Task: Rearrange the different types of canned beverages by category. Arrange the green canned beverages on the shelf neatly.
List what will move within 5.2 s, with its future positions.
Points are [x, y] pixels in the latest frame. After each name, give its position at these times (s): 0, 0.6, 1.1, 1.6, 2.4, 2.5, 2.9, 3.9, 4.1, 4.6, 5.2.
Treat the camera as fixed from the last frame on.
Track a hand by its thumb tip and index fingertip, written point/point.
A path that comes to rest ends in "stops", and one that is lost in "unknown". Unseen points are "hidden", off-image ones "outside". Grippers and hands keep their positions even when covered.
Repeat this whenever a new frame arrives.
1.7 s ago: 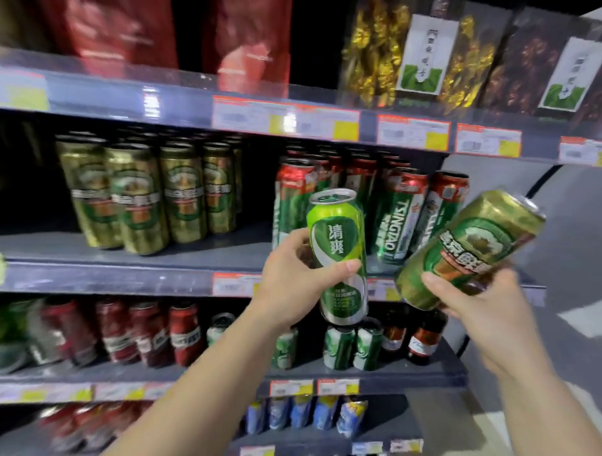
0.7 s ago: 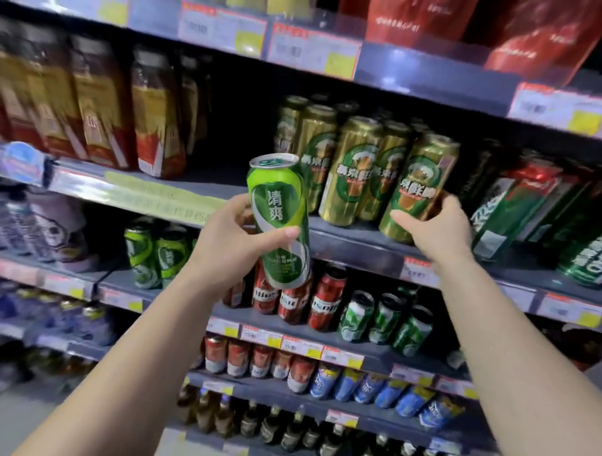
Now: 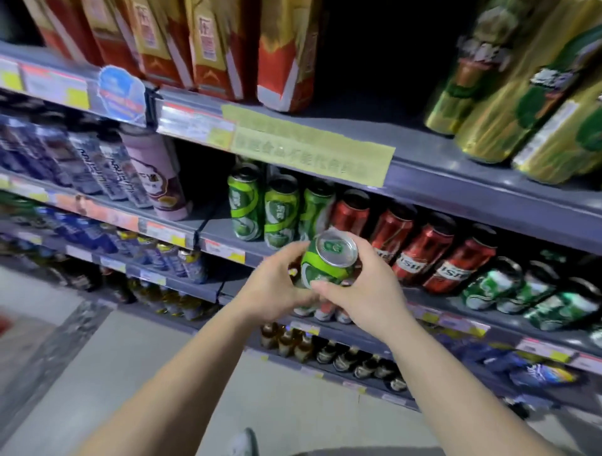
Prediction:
tall green beer can: [325, 266] [205, 185] [215, 193] [215, 193] hidden hidden hidden hidden hidden hidden hidden
small green and silver can: [491, 284] [491, 284] [491, 284] [491, 284] [491, 284] [491, 284] [491, 284] [493, 279] [494, 280] [502, 281] [572, 309]
small green and silver can: [563, 305] [563, 305] [563, 305] [563, 305] [563, 305] [563, 305] [563, 305] [563, 305] [563, 305] [571, 301] outside
small green and silver can: outside outside outside outside outside outside outside outside [594, 286] [595, 265] [595, 265]
left hand: [326, 294]/[322, 247] [220, 198]/[196, 181] [229, 224]/[202, 205] [380, 268]/[362, 242] [508, 318]/[483, 287] [510, 317]/[485, 283] [518, 314]/[486, 287] [509, 298]/[468, 269] [512, 300]/[470, 270] [515, 301]/[484, 277] [573, 335]/[558, 300]
right hand: [309, 284]/[330, 233] [264, 253]/[275, 229] [264, 255]/[279, 228] [376, 297]/[384, 279] [526, 356]/[520, 342] [544, 363]/[539, 351] outside [581, 315]/[594, 313] [573, 315]/[571, 306] [542, 312]/[562, 300] [600, 328]/outside

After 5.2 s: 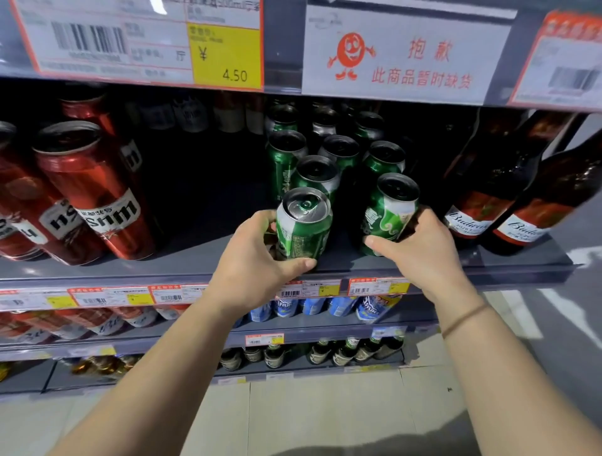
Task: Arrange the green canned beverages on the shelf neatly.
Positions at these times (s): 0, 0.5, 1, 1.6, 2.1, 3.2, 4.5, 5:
small green and silver can: [304, 224] [264, 191] [291, 198] [289, 195] [289, 193] [290, 200] stops
small green and silver can: [315, 177] [315, 192] [339, 200] stops
small green and silver can: [389, 211] [405, 207] [405, 207] [384, 198] [385, 196] [377, 210] stops
red Wusu beer can: [33, 202] [33, 202] [33, 202] [33, 202] [33, 202] [33, 202] [33, 202] [41, 183]
red Wusu beer can: [96, 190] [96, 190] [96, 190] [96, 190] [96, 190] [96, 190] [96, 190] [148, 175]
brown Budweiser bottle: [489, 188] [489, 188] [489, 188] [489, 188] [489, 188] [451, 171] hidden hidden
brown Budweiser bottle: [541, 199] [541, 199] [541, 199] [541, 199] [541, 199] [497, 173] hidden hidden
left hand: [314, 260]/[290, 216] [275, 224]/[251, 199] [299, 233]/[276, 204] [320, 223]/[269, 196] [313, 227]/[276, 195] [445, 220]/[407, 190] [57, 241]/[15, 213] [58, 226]/[36, 216]
right hand: [364, 237]/[394, 221] [294, 220]/[335, 193] [346, 231]/[376, 212] [357, 219]/[388, 202] [359, 221]/[396, 202] [475, 221]/[495, 212] [100, 247]/[168, 202] [143, 225]/[179, 214]

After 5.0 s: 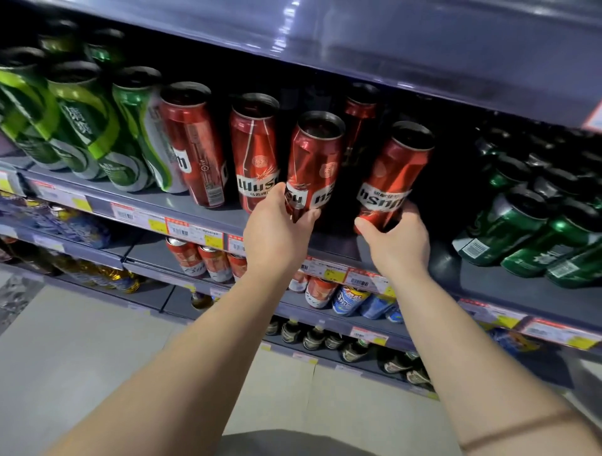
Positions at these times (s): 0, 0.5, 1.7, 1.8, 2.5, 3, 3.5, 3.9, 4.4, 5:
red Wusu beer can: [195, 145] [195, 145] [195, 145] [195, 145] [195, 145] [210, 136] [289, 150] stops
red Wusu beer can: [255, 151] [255, 151] [258, 147] [271, 144] [336, 166] stops
red Wusu beer can: [313, 165] [312, 166] [370, 177] [369, 175] [390, 177] [390, 178] [387, 177] [382, 192] stops
red Wusu beer can: [395, 177] [396, 162] [410, 116] [410, 116] [410, 116] [410, 116] [410, 116] [410, 116] hidden hidden
left hand: [314, 202]/[293, 188] [320, 210]/[295, 193] [285, 193]/[248, 180] [289, 190]/[257, 180] [310, 192]/[285, 172] [240, 176]/[207, 175] [305, 201]/[279, 179] [282, 212]/[250, 174] [176, 177]/[150, 161] [121, 170]/[94, 137]
right hand: [359, 215]/[383, 211] [365, 204]/[390, 184] [340, 205]/[373, 185] [339, 210]/[370, 192] [354, 218]/[385, 206] [353, 218]/[380, 213] [353, 217]/[378, 215] [349, 222]/[391, 210] [216, 197]/[250, 174] [161, 179]/[201, 170]

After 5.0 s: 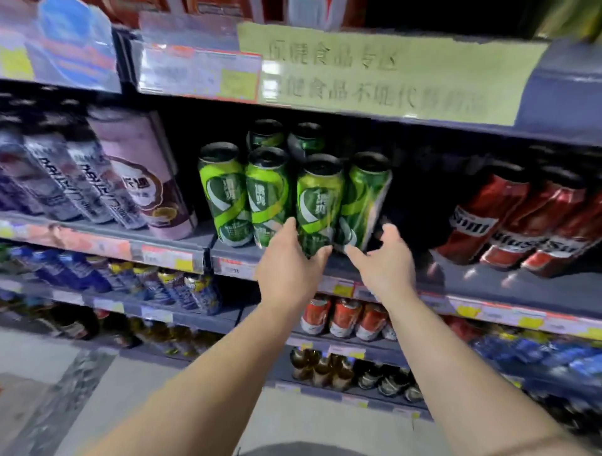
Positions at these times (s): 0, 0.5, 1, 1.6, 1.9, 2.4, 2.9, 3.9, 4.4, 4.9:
tall green beer can: [226, 195] [226, 195] [226, 195] [226, 195] [226, 195] [256, 184] [265, 188] stops
tall green beer can: [269, 196] [269, 196] [269, 196] [286, 190] [317, 193] [320, 193] [320, 193] [310, 198] stops
tall green beer can: [319, 204] [319, 204] [339, 202] [357, 212] [357, 208] [360, 206] [360, 206] [367, 201] [362, 203] [357, 204]
tall green beer can: [363, 200] [355, 175] [349, 153] stops
left hand: [328, 241]/[290, 213] [321, 249]/[308, 230] [320, 257]/[320, 223] [297, 228]/[267, 222] [308, 233]/[284, 219] [275, 221]/[249, 203] [276, 226]/[250, 201] [325, 233]/[284, 228] [324, 232]/[288, 225] [316, 232]/[285, 228]
right hand: [349, 244]/[374, 231] [339, 217]/[348, 205] [324, 250]/[343, 229] [338, 248]/[365, 247] [338, 246]/[363, 245] [334, 245]/[361, 240] [336, 244]/[362, 240] [334, 237]/[365, 228] [331, 238]/[365, 231] [333, 244]/[362, 233]

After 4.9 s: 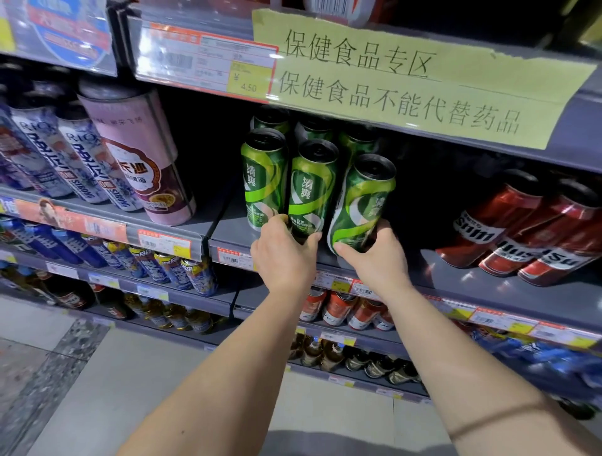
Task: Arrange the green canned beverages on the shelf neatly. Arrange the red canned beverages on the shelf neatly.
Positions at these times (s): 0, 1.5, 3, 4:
tall green beer can: [264, 179] [260, 174] [261, 195] [261, 195]
tall green beer can: [362, 203] [349, 199] [320, 195] [320, 195]
red Wusu beer can: [489, 219] [489, 219] [468, 211] [497, 234]
red Wusu beer can: [567, 252] [567, 252] [566, 232] [589, 253]
left hand: [317, 228]/[286, 222] [285, 211]/[238, 184] [483, 258]/[440, 233] outside
right hand: [335, 241]/[364, 232] [337, 231]/[379, 206] [528, 267]/[543, 264] outside

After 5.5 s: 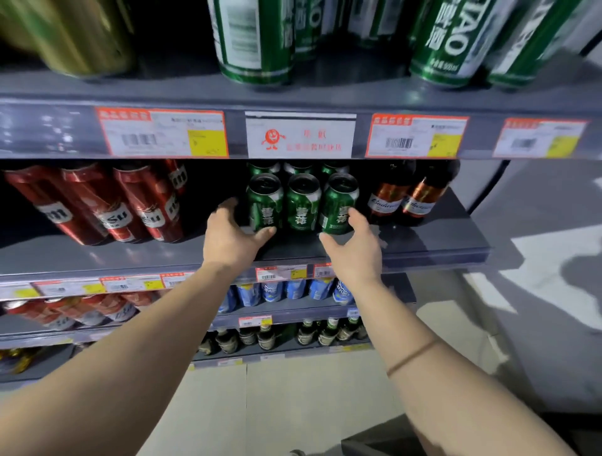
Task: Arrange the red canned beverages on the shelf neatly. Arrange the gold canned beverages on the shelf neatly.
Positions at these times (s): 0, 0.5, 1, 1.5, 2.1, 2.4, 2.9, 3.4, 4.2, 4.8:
gold beer can: [80, 28] [80, 28] [80, 28] [80, 28] [80, 28] [80, 28] outside outside outside outside
small green and silver can: [338, 203] [290, 218] hidden hidden hidden hidden hidden hidden hidden hidden
left hand: [275, 226]/[237, 199] [86, 152]/[93, 148] outside outside outside outside outside outside outside outside
right hand: [324, 229]/[351, 206] [96, 168]/[93, 156] outside outside outside outside outside outside outside [76, 2]/outside

